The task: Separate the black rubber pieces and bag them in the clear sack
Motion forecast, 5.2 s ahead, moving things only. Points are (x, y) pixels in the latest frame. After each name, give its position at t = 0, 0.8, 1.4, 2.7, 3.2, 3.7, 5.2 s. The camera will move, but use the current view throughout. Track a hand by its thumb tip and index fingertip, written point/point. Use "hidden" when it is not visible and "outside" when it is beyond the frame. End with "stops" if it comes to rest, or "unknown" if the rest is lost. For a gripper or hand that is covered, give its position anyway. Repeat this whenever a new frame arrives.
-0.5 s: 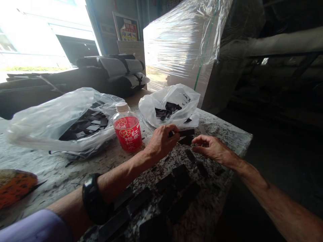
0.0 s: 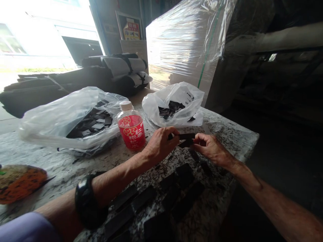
flat black rubber strip: (186, 136) (174, 163) (164, 159) (164, 161) (166, 161) stops
glossy black rectangular piece: (186, 143) (174, 151) (171, 148) (170, 147) (171, 146) (170, 146) (173, 139)
left hand: (177, 138)/(180, 140) (160, 165)/(166, 160) (155, 163)/(159, 161) (155, 170)/(155, 173) (158, 165)/(160, 169) (156, 168)/(161, 170) (155, 169)/(158, 172)
right hand: (192, 145)/(194, 146) (187, 151)/(183, 150) (181, 147)/(179, 150) (180, 146)/(179, 147) (179, 146)/(178, 144) (177, 143)/(175, 145) (177, 135)/(178, 136)

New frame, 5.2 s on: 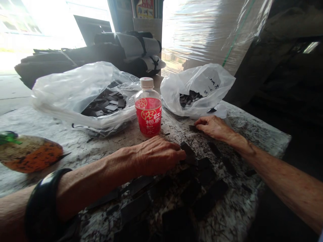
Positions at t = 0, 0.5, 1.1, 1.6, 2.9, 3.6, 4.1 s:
glossy black rectangular piece: (193, 128) (195, 131) (182, 136) (177, 136) stops
left hand: (173, 158)/(177, 162) (174, 160)/(176, 164) (170, 160)/(177, 162) (173, 164)/(183, 161) (174, 161)/(186, 159) (173, 158)/(183, 156) (173, 146)/(176, 149)
right hand: (195, 125)/(196, 126) (198, 126)/(196, 122) (184, 132)/(182, 127) (179, 137)/(179, 129) (198, 152)/(200, 153) (196, 158)/(198, 160) (198, 157)/(197, 161)

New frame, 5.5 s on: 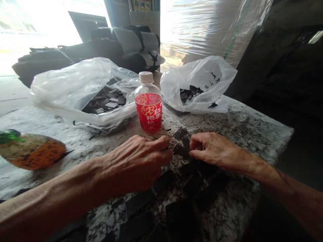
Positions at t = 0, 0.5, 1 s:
left hand: (156, 162)/(160, 166) (168, 169)/(177, 171) (173, 170)/(182, 174)
right hand: (193, 152)/(194, 154) (197, 150)/(201, 154) (238, 196)/(234, 199)

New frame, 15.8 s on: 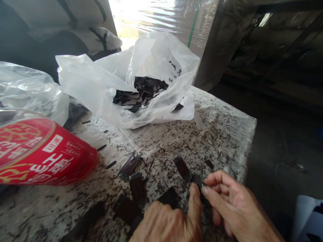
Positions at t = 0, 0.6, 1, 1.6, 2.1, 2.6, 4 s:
right hand: (200, 186)/(205, 187) (212, 188)/(212, 189) (209, 194)/(209, 190) (231, 211)/(202, 191) (219, 216)/(200, 193) (237, 220)/(208, 207) (234, 236)/outside

